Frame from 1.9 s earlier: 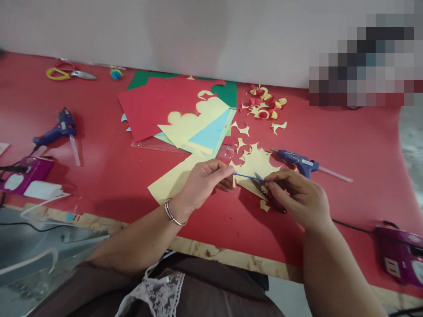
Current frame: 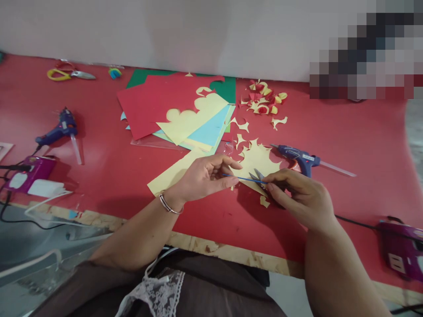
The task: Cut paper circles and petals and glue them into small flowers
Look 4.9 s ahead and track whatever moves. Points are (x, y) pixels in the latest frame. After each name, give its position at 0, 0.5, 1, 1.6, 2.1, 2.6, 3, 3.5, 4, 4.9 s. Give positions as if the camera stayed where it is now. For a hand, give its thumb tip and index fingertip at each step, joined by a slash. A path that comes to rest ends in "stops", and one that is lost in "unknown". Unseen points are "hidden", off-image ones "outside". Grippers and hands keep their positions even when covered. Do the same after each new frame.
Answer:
thin blue pen refill: (254, 180) (253, 182) (255, 183) (265, 176) (263, 182) (266, 188) (266, 191) (265, 193) (265, 194) (272, 192)
narrow yellow paper strip: (233, 186) (230, 185) (228, 184) (230, 180) (231, 182) (232, 181) (232, 182) (232, 182) (235, 181) (237, 176)
left hand: (241, 181)/(240, 171) (241, 171)/(241, 152) (241, 173)/(239, 160) (243, 174)/(237, 161) (245, 180)/(239, 166) (243, 177)/(240, 163) (241, 180)/(242, 165) (242, 179)/(242, 166) (239, 184)/(244, 152) (241, 184)/(238, 160)
right hand: (268, 184)/(263, 184) (266, 185)/(259, 185) (265, 184)/(261, 185) (279, 172)/(280, 181) (272, 174)/(273, 186) (272, 176)/(274, 185) (272, 177)/(273, 187) (271, 178)/(273, 189) (270, 179)/(271, 190) (276, 177)/(277, 184)

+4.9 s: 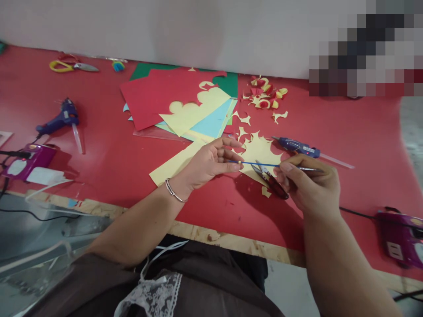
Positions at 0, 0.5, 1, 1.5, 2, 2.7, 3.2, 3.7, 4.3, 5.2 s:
thin blue pen refill: (278, 166) (279, 160) (260, 171) (234, 187) stops
narrow yellow paper strip: (240, 163) (230, 149) (228, 141) (229, 144) (238, 161) (246, 169) stops
left hand: (244, 169)/(240, 148) (235, 152)/(226, 145) (232, 145)/(226, 142) (230, 146)/(227, 143) (240, 157)/(237, 152) (246, 169)/(248, 161) (246, 170)/(250, 160) (246, 168)/(250, 159) (248, 168)/(251, 158) (247, 173)/(248, 158)
right hand: (279, 163)/(279, 172) (287, 157)/(288, 168) (259, 173)/(259, 180) (245, 183)/(244, 185) (244, 174)/(242, 176) (249, 171)/(246, 172) (250, 172)/(249, 174) stops

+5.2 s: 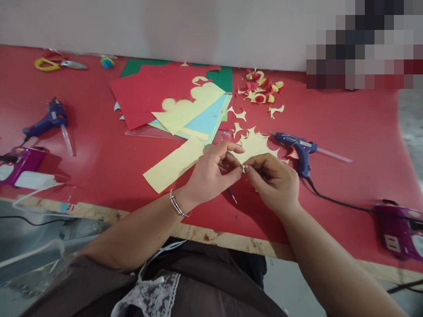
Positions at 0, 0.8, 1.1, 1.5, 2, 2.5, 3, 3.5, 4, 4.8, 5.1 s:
narrow yellow paper strip: (244, 168) (233, 176) (229, 179) (229, 179) (229, 179) (229, 179) hidden hidden hidden hidden hidden
red and yellow paper petal piece: hidden hidden (211, 151) (216, 156) (228, 148) (233, 150) (242, 160) (241, 159) (246, 165) (246, 173) (243, 177)
left hand: (242, 170)/(243, 155) (229, 168)/(234, 169) (208, 151)/(208, 151) (210, 160)/(214, 156) (225, 154)/(224, 155) (235, 152)/(226, 149) (246, 160)/(230, 157) (243, 159)/(228, 150) (251, 165)/(236, 158) (248, 178)/(238, 169) (245, 179)/(237, 172)
right hand: (247, 168)/(245, 170) (270, 156)/(268, 156) (286, 152)/(284, 153) (297, 157)/(300, 157) (292, 158)/(310, 160) (295, 153)/(307, 154) (244, 166)/(249, 168) (245, 166)/(248, 168) (253, 168)/(249, 166) (253, 174)/(249, 175) (251, 177)/(247, 177)

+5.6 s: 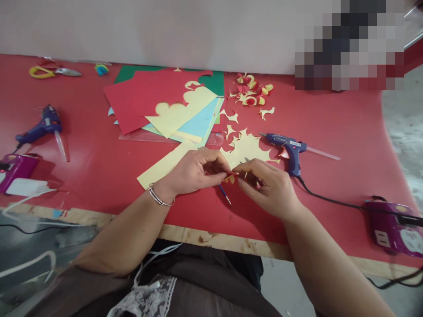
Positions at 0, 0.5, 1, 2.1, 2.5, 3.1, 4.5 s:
red and yellow paper petal piece: (231, 176) (228, 176) (224, 186) (227, 176) (235, 170) stops
left hand: (228, 177)/(229, 175) (229, 174)/(227, 171) (229, 185)/(229, 175) (228, 163)/(223, 160) (231, 175)/(229, 171) (230, 173)/(227, 174) (230, 171)/(229, 176)
right hand: (239, 178)/(234, 177) (237, 179)/(231, 182) (232, 184)/(226, 186) (236, 178)/(232, 180) (244, 172)/(240, 175) (242, 174)/(238, 176) (241, 173)/(236, 176)

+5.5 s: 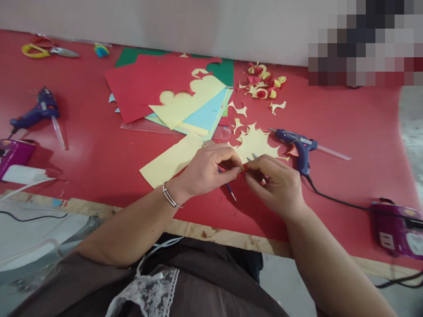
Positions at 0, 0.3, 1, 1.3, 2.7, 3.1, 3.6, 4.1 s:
red and yellow paper petal piece: (243, 169) (241, 171) (238, 169) (235, 169) (229, 148) (229, 147) (232, 146) (233, 148)
blue hot glue gun: (299, 142) (299, 142) (299, 142) (299, 142) (296, 140) (301, 136) (278, 142) (276, 141)
left hand: (240, 166)/(239, 171) (236, 168)/(237, 173) (229, 172)/(229, 176) (228, 172)/(230, 177) (223, 151)/(223, 155) (222, 149)/(223, 153) (227, 150)/(227, 154) (228, 150)/(228, 155)
right hand: (249, 172)/(245, 177) (248, 171)/(244, 177) (244, 172)/(241, 178) (242, 173)/(238, 178) (287, 151)/(306, 152) (294, 150)/(312, 151) (276, 159)/(294, 155) (274, 157)/(292, 154)

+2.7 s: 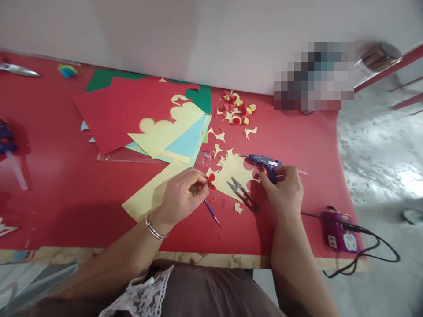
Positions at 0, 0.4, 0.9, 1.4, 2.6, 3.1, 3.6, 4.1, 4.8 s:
blue hot glue gun: (266, 164) (269, 162) (252, 171) (249, 172) (248, 171) stops
right hand: (260, 173)/(275, 173) (265, 174)/(279, 174) (251, 185)/(265, 182) (250, 185)/(263, 183) (250, 183)/(262, 186) stops

